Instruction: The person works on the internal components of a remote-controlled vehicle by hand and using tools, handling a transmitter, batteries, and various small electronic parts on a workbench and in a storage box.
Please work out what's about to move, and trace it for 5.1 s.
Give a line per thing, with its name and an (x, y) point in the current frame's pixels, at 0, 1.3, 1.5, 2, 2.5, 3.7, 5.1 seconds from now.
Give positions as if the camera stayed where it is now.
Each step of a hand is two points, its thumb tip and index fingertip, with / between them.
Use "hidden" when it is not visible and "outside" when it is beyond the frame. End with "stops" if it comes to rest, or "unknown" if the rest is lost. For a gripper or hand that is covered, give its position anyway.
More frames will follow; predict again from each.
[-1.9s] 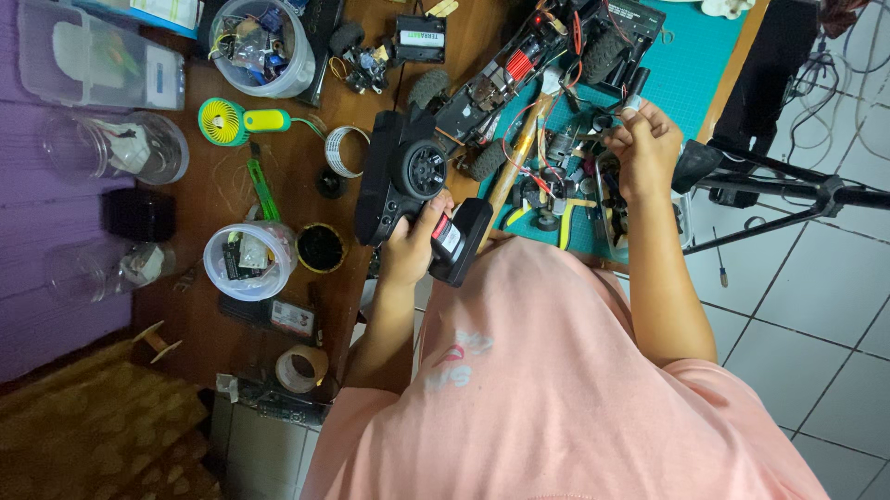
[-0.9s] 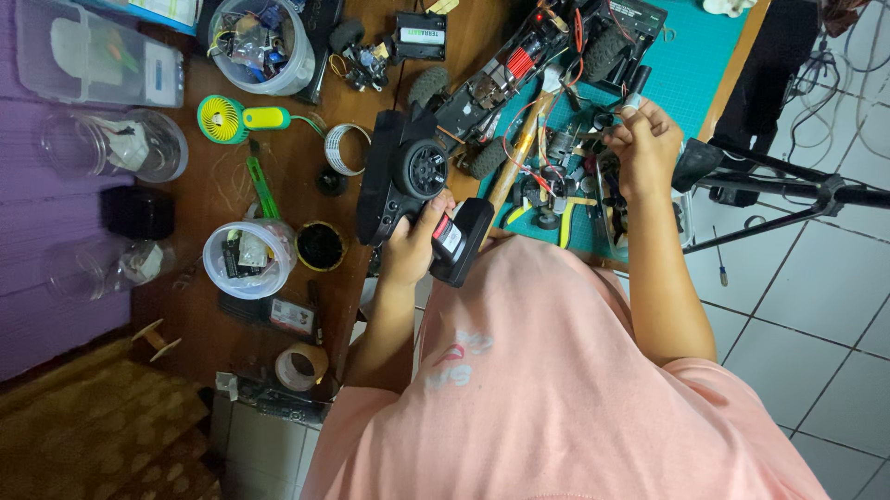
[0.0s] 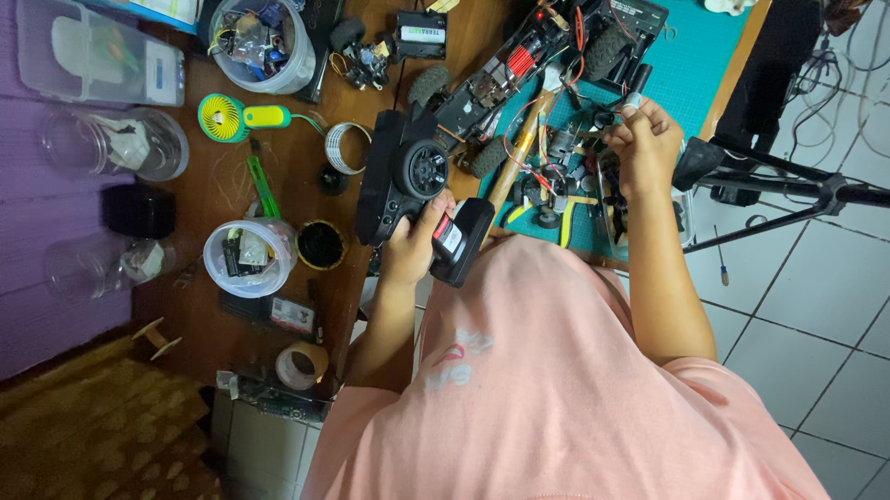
black RC transmitter: (416, 187) (416, 187) (415, 188) (418, 189) (417, 190) (418, 188) (219, 229)
left hand: (439, 197)/(447, 197) (441, 199)/(446, 197) (442, 201)/(446, 198) (442, 200)/(447, 201) (443, 201)/(447, 199) (442, 202)/(448, 199) (243, 214)/(262, 212)

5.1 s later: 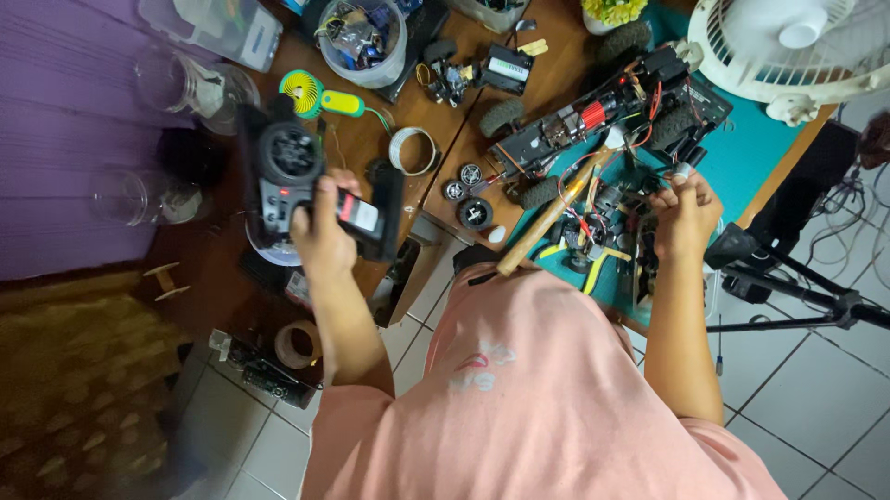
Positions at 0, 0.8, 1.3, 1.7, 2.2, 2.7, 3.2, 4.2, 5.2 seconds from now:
black RC transmitter: (309, 187) (306, 126) (307, 123) (312, 136) (316, 124) (332, 104) stops
small white wired battery: (680, 174) (681, 170) (682, 170) (679, 175) (684, 172) (682, 166) (683, 163) (676, 160) (628, 163)
left hand: (328, 181)/(343, 184) (322, 122)/(315, 113) (322, 121)/(312, 114) (325, 127)/(332, 131) (354, 153)/(333, 136) (694, 136)/(721, 129) (720, 107)/(710, 110) (757, 131)/(814, 106) (495, 388)/(499, 379)
right hand: (680, 177)/(679, 176) (678, 176)/(677, 173) (675, 177)/(673, 172) (671, 184)/(676, 172) (660, 181)/(674, 166) (653, 177)/(675, 159) (647, 172)/(677, 157) (638, 173)/(681, 150) (654, 275)/(664, 233)

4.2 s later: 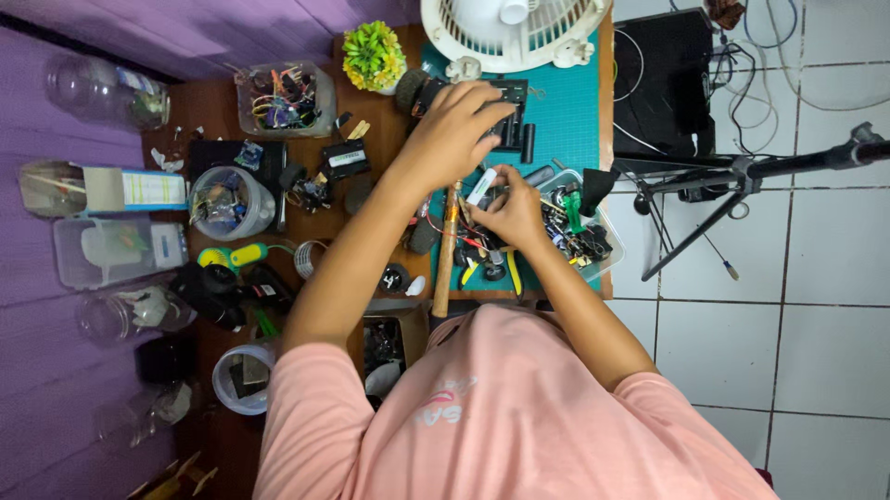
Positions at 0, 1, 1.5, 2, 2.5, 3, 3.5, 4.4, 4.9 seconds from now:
small white wired battery: (481, 186) (438, 215) hidden hidden hidden hidden hidden hidden hidden
cardboard box of parts: (392, 350) (392, 350) (392, 350) (392, 350) (383, 359) (392, 346) (452, 325) (466, 346) (466, 346)
left hand: (495, 143)/(510, 108) (473, 456)/(471, 445) (447, 499)/(442, 489) (417, 478)/(405, 469) (383, 391)/(379, 400) (407, 397)/(400, 395) (415, 384)/(417, 382) (461, 391)/(445, 381) (476, 404)/(465, 395)
right hand: (470, 208)/(491, 171) (535, 280)/(509, 246) (531, 300)/(511, 278) (506, 404)/(502, 388) (588, 391)/(590, 379) (471, 377)/(464, 361) (488, 379)/(478, 356) (482, 371)/(473, 346) (498, 380)/(490, 365)

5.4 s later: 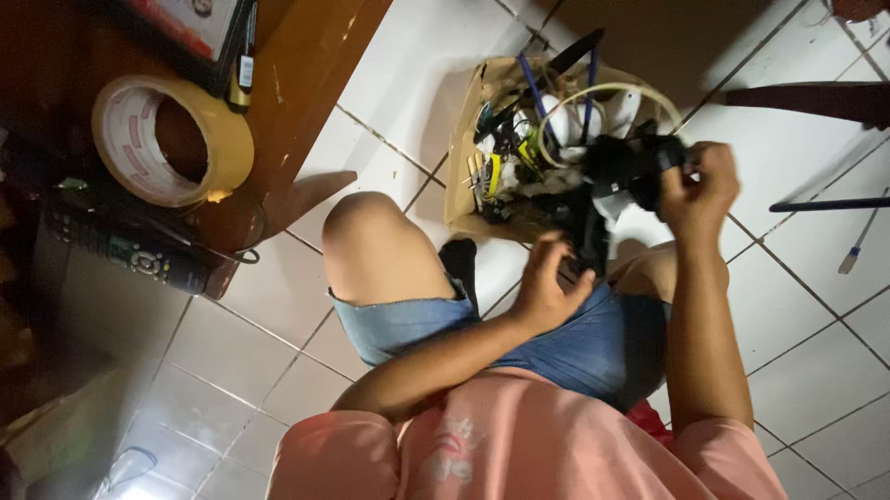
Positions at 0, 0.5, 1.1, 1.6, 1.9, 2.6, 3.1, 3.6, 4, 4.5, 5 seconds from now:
cardboard box of parts: (545, 153) (545, 153) (545, 153) (545, 153) (545, 153) (545, 153) (545, 153) (545, 153) (566, 161) (574, 158) (555, 175)
bulky black device with cable: (629, 174) (652, 147) (664, 127) (697, 127) (700, 126) (728, 169) (785, 195) (785, 195) (785, 195) hidden hidden
black plastic chassis part: (581, 239) (494, 169) (525, 136) (519, 142) (509, 141) (512, 132) (501, 158) (503, 165) hidden hidden hidden
white game controller: (598, 114) (598, 114) (598, 114) (598, 114) (598, 114) (598, 114) (598, 114) (608, 141) (608, 179) (586, 220) (573, 223)
left hand: (589, 273)/(569, 252) (489, 184)/(467, 171) (553, 197)/(522, 153) (542, 174)/(558, 149) (506, 178)/(504, 183) (493, 132)/(479, 119) (517, 207)/(504, 170) (536, 217)/(512, 189) (483, 142)/(464, 141) (484, 170)/(459, 161) (463, 196)/(455, 185)
right hand: (677, 166)/(690, 169) (687, 142)/(698, 141) (675, 118)/(689, 116) (681, 120)/(694, 110) (685, 118)/(696, 106) (549, 194)/(565, 187) (580, 224)/(580, 221) (597, 152)/(640, 125) (584, 227)/(612, 200) (568, 265)/(583, 236) (554, 307)/(585, 244)

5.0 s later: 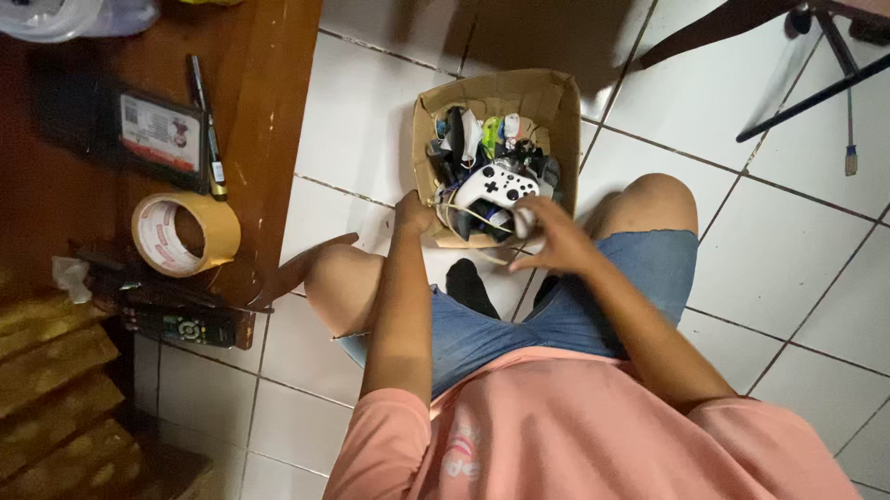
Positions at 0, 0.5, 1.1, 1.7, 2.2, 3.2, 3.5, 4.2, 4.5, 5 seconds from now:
cardboard box of parts: (496, 157) (461, 158) (349, 130) outside outside hidden hidden hidden hidden hidden
white game controller: (498, 190) (475, 189) hidden hidden hidden hidden hidden hidden hidden hidden
left hand: (431, 203)/(424, 197) (414, 201)/(410, 206) (323, 186)/(330, 191) (375, 387)/(357, 373) outside unknown
right hand: (513, 267)/(519, 204) (531, 191)/(550, 156) (560, 224)/(564, 207) (416, 444)/(411, 406) unknown

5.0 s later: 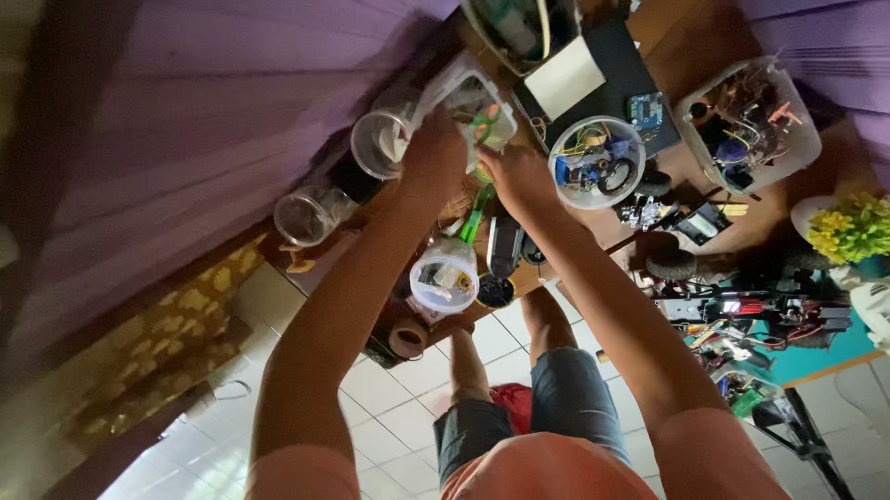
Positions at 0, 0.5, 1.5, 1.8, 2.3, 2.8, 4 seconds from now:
clear lidded plastic box: (466, 108) (454, 126) (443, 142) (442, 128) (436, 131) (440, 127) (437, 149)
left hand: (452, 143)/(446, 126) (457, 189)/(441, 183) (471, 117)/(462, 112) (468, 129)/(457, 122) (456, 136)/(449, 127) (430, 178)/(435, 144) (428, 443)/(433, 407)
right hand: (480, 161)/(476, 150) (474, 180)/(472, 164) (459, 186)/(461, 178) (459, 183)/(458, 169) (453, 185)/(453, 164) (447, 176)/(456, 163) (453, 408)/(448, 386)

